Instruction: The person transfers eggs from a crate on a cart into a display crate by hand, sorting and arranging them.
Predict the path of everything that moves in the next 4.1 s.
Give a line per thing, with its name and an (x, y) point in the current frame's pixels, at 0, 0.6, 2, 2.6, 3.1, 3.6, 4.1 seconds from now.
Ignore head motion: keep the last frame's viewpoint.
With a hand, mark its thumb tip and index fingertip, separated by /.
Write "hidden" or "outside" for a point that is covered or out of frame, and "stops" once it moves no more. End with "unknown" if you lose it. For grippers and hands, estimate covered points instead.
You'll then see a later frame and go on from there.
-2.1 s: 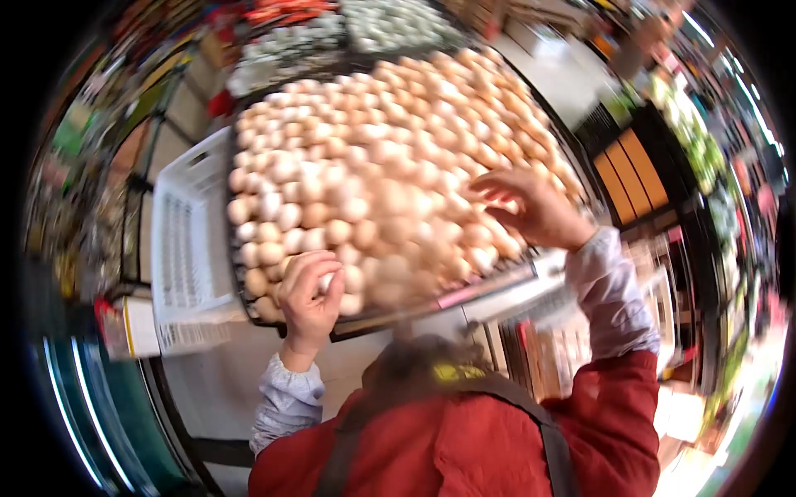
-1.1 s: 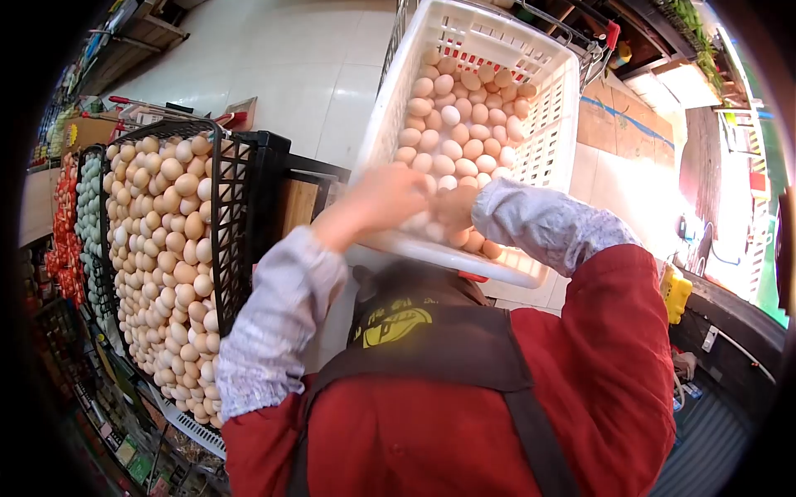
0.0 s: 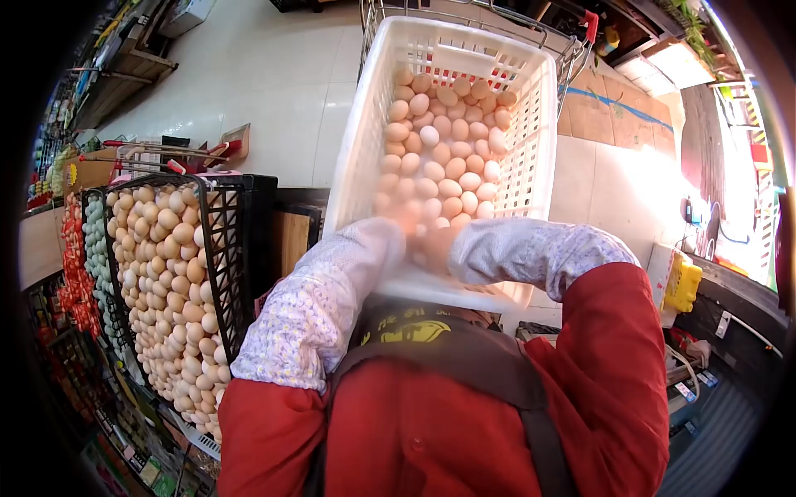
handful of pale eggs: hidden hidden (178, 370) (161, 400) (164, 399) (160, 408) (161, 413)
handful of pale and brown eggs: hidden hidden (429, 227) (199, 231) (148, 389) (162, 388) (161, 390)
left hand: (413, 246)/(405, 229) (417, 238)/(410, 228) (187, 371)/(176, 348) (164, 398)/(165, 402) (166, 395)/(165, 396) (165, 403)/(157, 401) (179, 410)/(174, 404)
right hand: (422, 249)/(417, 235) (417, 256)/(419, 244) (422, 249)/(418, 240) (177, 242)/(189, 195) (145, 399)/(143, 380) (169, 392)/(164, 388) (171, 390)/(163, 392)

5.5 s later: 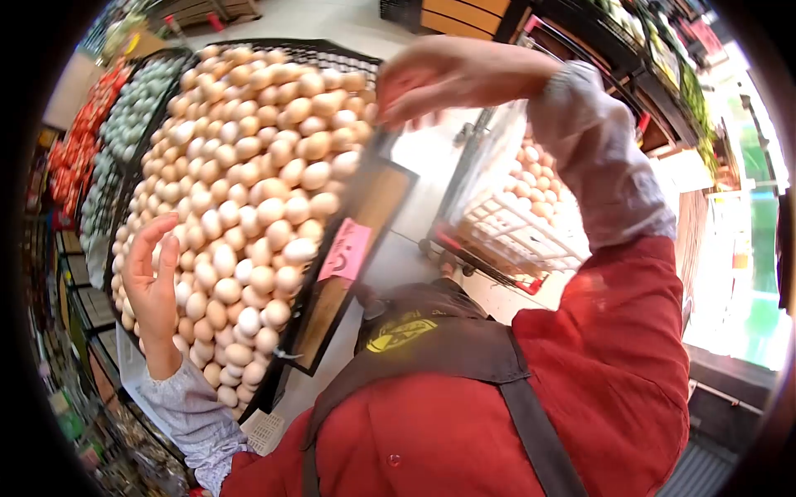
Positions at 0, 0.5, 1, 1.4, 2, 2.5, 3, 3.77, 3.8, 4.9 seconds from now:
handful of light brown eggs: hidden hidden hidden hidden hidden hidden (559, 173) (475, 178) (462, 184) (207, 376)
left hand: (169, 239)/(171, 222) (557, 170)/(553, 164) (541, 210)/(534, 206) (545, 203)/(536, 203) (553, 188)/(539, 200) (553, 189)/(537, 204) (559, 146)/(565, 165) (467, 135)/(484, 158) (454, 140)/(470, 162) (211, 361)/(202, 373)
right hand: (386, 118)/(388, 121) (551, 238)/(537, 222) (554, 260)/(545, 251) (547, 253)/(536, 247) (555, 264)/(536, 258) (560, 262)/(539, 256) (563, 179)/(553, 158) (533, 239)/(522, 226) (532, 237)/(521, 225) (517, 222)/(510, 210)

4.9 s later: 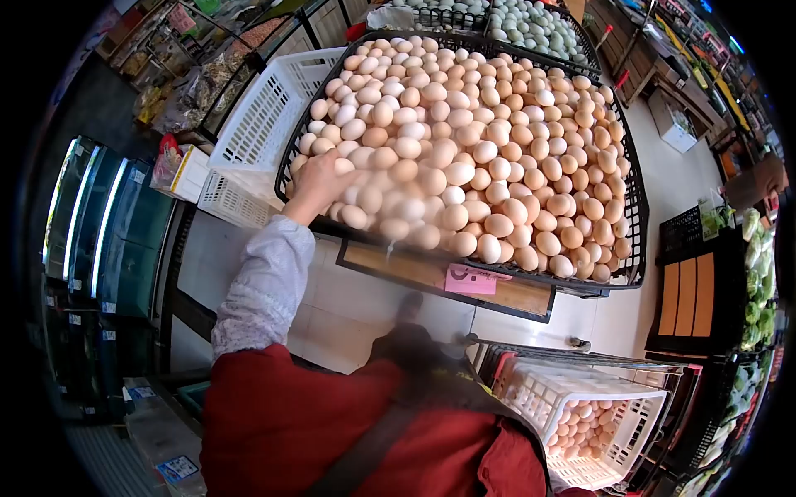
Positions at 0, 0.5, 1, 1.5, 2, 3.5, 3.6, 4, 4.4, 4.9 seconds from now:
handful of light brown eggs: (341, 168) (342, 175) (342, 176) (385, 216) (385, 216) hidden hidden hidden hidden hidden
handful of pale eggs: hidden (588, 461) (553, 190) (431, 98) hidden hidden hidden hidden hidden hidden
whitish egg: hidden hidden hidden hidden hidden hidden hidden hidden (584, 437) (645, 451)
left hand: (361, 173)/(342, 161) (347, 187)/(337, 165) (339, 191)/(338, 166) (327, 191)/(325, 173) (395, 189)/(398, 184) (589, 434)/(591, 430) (577, 426)/(579, 422) (557, 421)/(559, 412) (554, 423)/(557, 414) (569, 447)/(577, 439)
right hand: (526, 420)/(535, 411) (609, 449)/(602, 442) (542, 192)/(555, 164) (427, 119)/(435, 107) (477, 162)/(494, 128) (543, 425)/(552, 415) (544, 428)/(552, 418) (556, 435)/(562, 425) (576, 443)/(588, 433) (641, 454)/(646, 443)

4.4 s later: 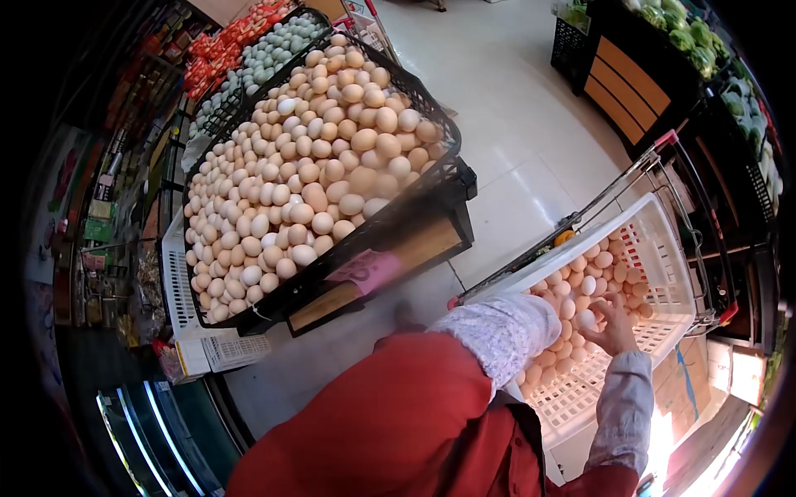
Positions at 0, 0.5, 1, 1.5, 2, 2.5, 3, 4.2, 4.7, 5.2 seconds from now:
whitish egg: (587, 321) (666, 286) (307, 177) hidden hidden hidden hidden hidden hidden hidden
handful of light brown eggs: hidden (582, 314) (273, 230) (264, 218) (286, 215) hidden hidden hidden hidden hidden
handful of pale eggs: hidden hidden hidden hidden hidden hidden hidden hidden (479, 253) (192, 195)
handful of light brown eggs: hidden hidden hidden hidden hidden hidden hidden hidden (571, 309) (625, 263)
left hand: (556, 326)/(554, 314) (568, 348)/(573, 332) (277, 247)/(270, 215) (274, 235)/(265, 217) (283, 226)/(277, 203) (567, 305)/(568, 300) (564, 290)/(564, 283) (589, 283)/(583, 279) (465, 285)/(473, 255) (196, 198)/(192, 193)
right hand: (582, 334)/(590, 312) (658, 297)/(663, 273) (304, 196)/(316, 169) (298, 199)/(308, 175) (499, 210)/(515, 219) (567, 306)/(589, 304) (582, 316)/(586, 311) (549, 309)/(568, 305) (558, 306)/(578, 305) (642, 249)/(638, 239)

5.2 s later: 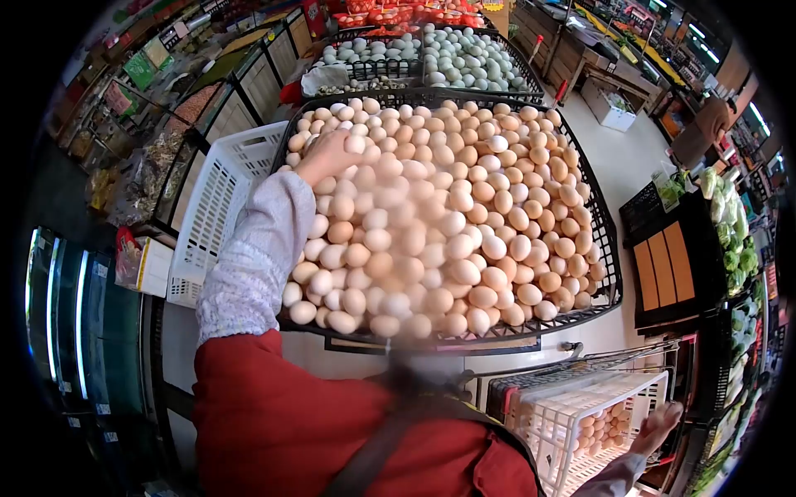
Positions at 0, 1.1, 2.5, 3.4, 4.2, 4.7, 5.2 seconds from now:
handful of pale eggs: (356, 145) (340, 131) hidden hidden hidden hidden hidden
handful of light brown eggs: (667, 414) (401, 133) hidden hidden hidden hidden hidden
handful of brown eggs: hidden hidden hidden (594, 401) (576, 402) (587, 386) (614, 341)
left hand: (365, 157)/(354, 142) (352, 147)/(345, 133) (600, 405)/(598, 403) (587, 415)/(594, 400) (572, 419)/(570, 402) (595, 442)/(592, 425) (622, 349)/(614, 347)
right hand: (681, 411)/(674, 404) (387, 150)/(396, 138) (595, 423)/(592, 422) (590, 423)/(589, 422) (590, 423)/(594, 423) (580, 422)/(590, 419) (583, 423)/(595, 416)

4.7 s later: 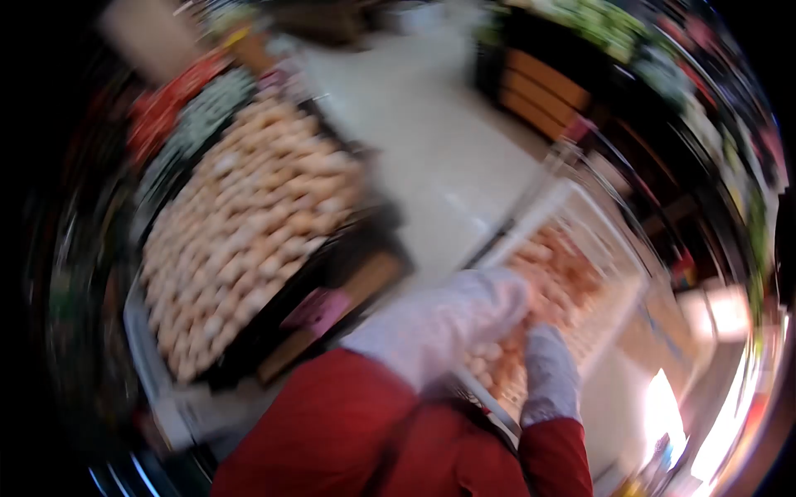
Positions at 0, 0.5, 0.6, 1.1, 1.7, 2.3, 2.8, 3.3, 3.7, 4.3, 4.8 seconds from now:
handful of brown eggs: (424, 279) (248, 253) (192, 252) (136, 283) (149, 269) (143, 283) hidden hidden hidden hidden hidden
handful of brown eggs: hidden (540, 302) (538, 301) (461, 269) (254, 185) (157, 240) (152, 245) hidden hidden hidden hidden
left hand: (536, 318)/(521, 301) (247, 255)/(266, 254) (193, 256)/(207, 243) (135, 277)/(140, 280) (151, 265)/(147, 271) (149, 287)/(142, 280) (143, 292)/(135, 283) (144, 240)/(144, 226) (409, 268)/(424, 251) (531, 276)/(541, 267) (543, 259)/(550, 247)
right hand: (520, 303)/(534, 290) (516, 304)/(531, 286) (515, 311)/(529, 293) (543, 306)/(560, 283) (240, 200)/(264, 155) (158, 251)/(162, 243) (147, 252)/(154, 243) (162, 234)/(183, 217) (538, 276)/(550, 271) (531, 280)/(546, 267) (529, 287)/(538, 278)

